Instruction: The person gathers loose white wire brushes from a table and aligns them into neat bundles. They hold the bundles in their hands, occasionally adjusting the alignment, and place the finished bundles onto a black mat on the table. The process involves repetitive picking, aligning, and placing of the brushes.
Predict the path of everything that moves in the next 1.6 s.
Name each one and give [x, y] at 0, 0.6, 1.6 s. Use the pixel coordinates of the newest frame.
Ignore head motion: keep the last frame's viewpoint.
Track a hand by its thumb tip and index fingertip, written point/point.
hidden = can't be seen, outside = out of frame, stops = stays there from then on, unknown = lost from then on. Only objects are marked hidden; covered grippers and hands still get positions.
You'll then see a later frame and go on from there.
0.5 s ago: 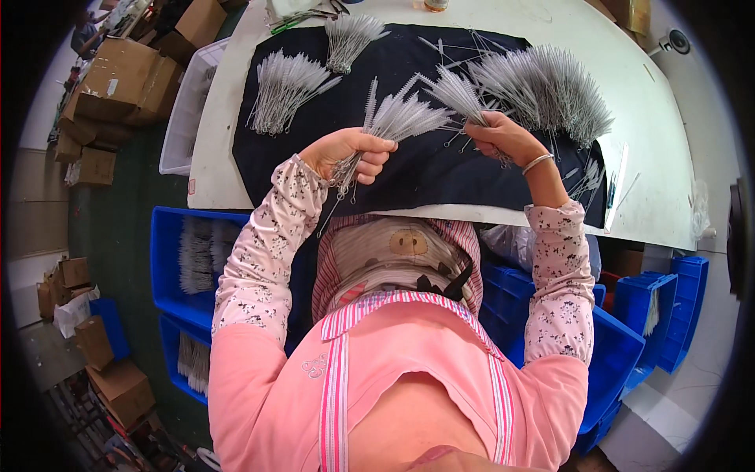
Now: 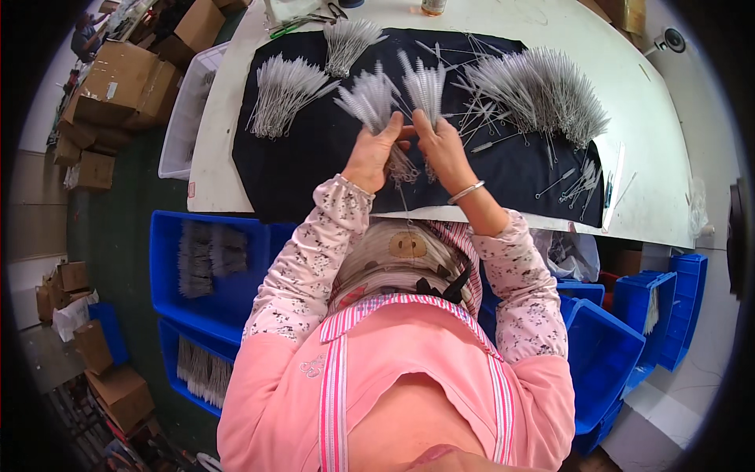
bundle of white wire brushes: [380, 118] [379, 108] [394, 150]
left hand: [399, 114]/[405, 122] [402, 103]/[401, 104] [412, 162]/[415, 164]
right hand: [414, 113]/[420, 130] [433, 183]/[425, 184] [442, 176]/[451, 128]

